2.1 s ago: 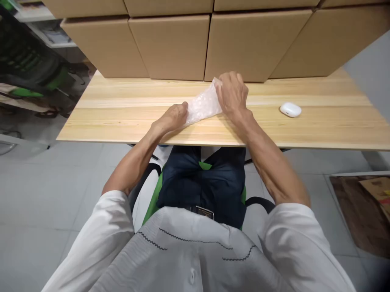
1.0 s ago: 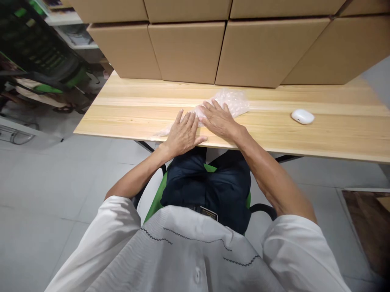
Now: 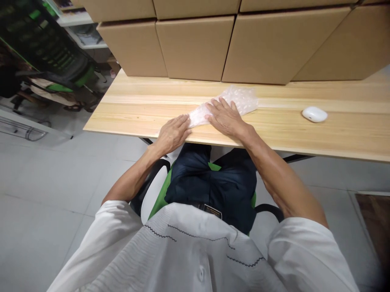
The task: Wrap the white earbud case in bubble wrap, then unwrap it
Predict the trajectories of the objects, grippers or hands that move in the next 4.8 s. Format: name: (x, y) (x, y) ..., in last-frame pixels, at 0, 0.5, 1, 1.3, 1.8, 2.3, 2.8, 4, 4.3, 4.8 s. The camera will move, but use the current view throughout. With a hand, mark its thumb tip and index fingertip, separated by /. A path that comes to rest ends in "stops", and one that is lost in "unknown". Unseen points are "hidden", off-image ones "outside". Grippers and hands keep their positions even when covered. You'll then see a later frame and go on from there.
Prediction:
bubble wrap sheet: (206, 109) (208, 109) (208, 108) (207, 109) (207, 110) (209, 111) (216, 109) (217, 118) stops
left hand: (189, 131)/(191, 122) (179, 129)/(181, 124) (175, 125)/(174, 130) (175, 123)/(173, 129) (196, 129)/(195, 110) (206, 131)/(201, 113) (202, 128)/(199, 113) (207, 114)/(201, 110) (208, 115)/(206, 113) (210, 114)/(205, 115)
right hand: (206, 115)/(206, 104) (206, 115)/(206, 103) (205, 115)/(206, 103) (205, 114)/(206, 102) (202, 116)/(206, 103) (207, 117)/(211, 103) (222, 111)/(228, 100) (248, 120)/(243, 113) (242, 119)/(242, 105) (242, 108)/(240, 97)

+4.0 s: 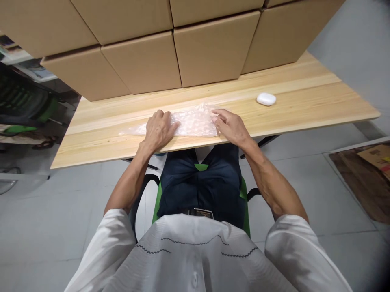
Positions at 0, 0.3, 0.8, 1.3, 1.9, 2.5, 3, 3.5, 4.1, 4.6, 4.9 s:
bubble wrap sheet: (188, 123) (189, 123) (190, 122) (192, 123) (193, 122) (195, 122) (197, 123) stops
left hand: (177, 122)/(171, 119) (177, 123)/(176, 121) (180, 122)/(177, 122) (180, 117)/(178, 121) (179, 120)/(178, 122) (179, 118)/(178, 120) (183, 118)/(184, 115) (181, 118)/(182, 121) (182, 118)/(182, 121) (189, 114)/(186, 113) (189, 116)/(183, 122)
right hand: (214, 120)/(209, 113) (209, 119)/(207, 107) (207, 109)/(203, 100) (206, 110)/(205, 101) (195, 110)/(203, 109) (198, 108)/(205, 109) (197, 106)/(206, 108) (197, 110)/(204, 113) (196, 109)/(204, 114) stops

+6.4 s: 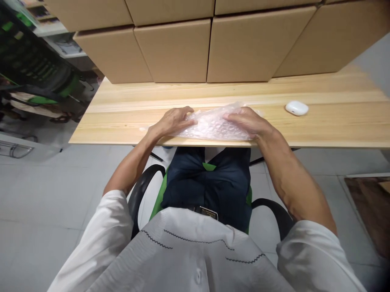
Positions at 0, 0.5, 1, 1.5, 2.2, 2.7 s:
bubble wrap sheet: (207, 124) (200, 123) (196, 138) (200, 126) (194, 111) (194, 110)
left hand: (195, 123)/(193, 114) (188, 134)/(181, 129) (186, 130)/(182, 131) (191, 149)/(194, 146) (192, 128)/(184, 134) (190, 128)/(181, 133)
right hand: (219, 118)/(224, 120) (193, 153)/(184, 136) (199, 148)/(190, 144) (207, 144)/(206, 150) (198, 129)/(211, 134) (194, 110)/(204, 114)

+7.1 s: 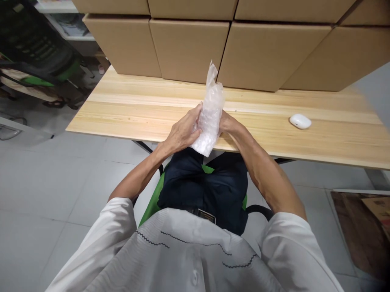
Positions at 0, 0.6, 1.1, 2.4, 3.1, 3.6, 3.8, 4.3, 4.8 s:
bubble wrap sheet: (210, 116) (207, 116) (207, 116) (203, 112) (202, 127) (202, 129) (202, 129) (202, 132) (200, 110)
left hand: (206, 130)/(202, 105) (197, 128)/(198, 101) (195, 126)/(199, 102) (203, 124)/(197, 91) (198, 123)/(201, 108) (193, 124)/(204, 114) (193, 124)/(205, 115) (196, 129)/(205, 121) (196, 107)/(194, 106)
right hand: (195, 126)/(204, 119) (196, 119)/(200, 117) (225, 95)/(217, 100) (205, 116)/(201, 100) (201, 130)/(196, 118) (199, 130)/(200, 125) (197, 130)/(197, 124) (201, 130)/(197, 127) (201, 122)/(197, 132)

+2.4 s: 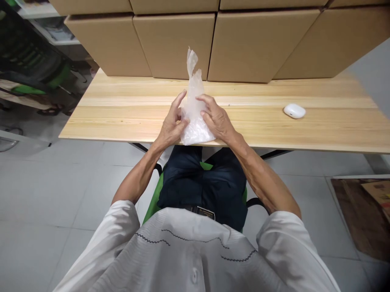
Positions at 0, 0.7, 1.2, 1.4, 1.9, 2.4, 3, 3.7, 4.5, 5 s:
bubble wrap sheet: (195, 109) (196, 124) (196, 126) (196, 127) (196, 129) (192, 107) (204, 93) (207, 91) (207, 110) (207, 117)
left hand: (196, 122)/(187, 88) (191, 121)/(193, 105) (186, 122)/(196, 111) (186, 122)/(197, 112) (189, 127)/(197, 118) (187, 104)/(186, 104) (196, 88)/(205, 93) (200, 78)/(210, 89) (202, 107)/(198, 105) (206, 112)/(201, 112)
right hand: (197, 113)/(192, 97) (195, 127)/(190, 116) (193, 128)/(194, 123) (191, 128)/(191, 122) (195, 128)/(192, 124) (194, 120)/(191, 130) (199, 115)/(195, 122) (200, 116)/(196, 120) (203, 104)/(199, 107) (205, 95)/(193, 113)

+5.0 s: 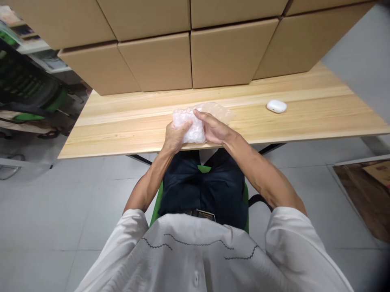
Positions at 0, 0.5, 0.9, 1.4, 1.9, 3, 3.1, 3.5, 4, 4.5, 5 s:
bubble wrap sheet: (194, 122) (198, 121) (196, 119) (188, 110) (180, 110) (185, 120) (185, 120) (184, 111) (189, 112) (190, 115) (187, 117)
white earbud case: (277, 106) (277, 106) (277, 106) (277, 106) (277, 106) (277, 106) (277, 106) (277, 106) (241, 112) (202, 118) hidden
left hand: (192, 119)/(189, 118) (193, 119)/(190, 116) (190, 118)/(188, 113) (178, 109)/(178, 104) (171, 108)/(172, 108) (171, 108)/(183, 112) (169, 107)/(182, 110) (160, 103)/(179, 105) (160, 103)/(177, 101) (168, 104)/(182, 104) (169, 106)/(181, 107)
right hand: (187, 104)/(181, 120) (188, 110)/(188, 121) (185, 103)/(185, 115) (193, 102)/(191, 101) (186, 124)/(183, 112) (195, 129)/(196, 128) (194, 129)/(195, 128) (192, 125)/(186, 111) unknown

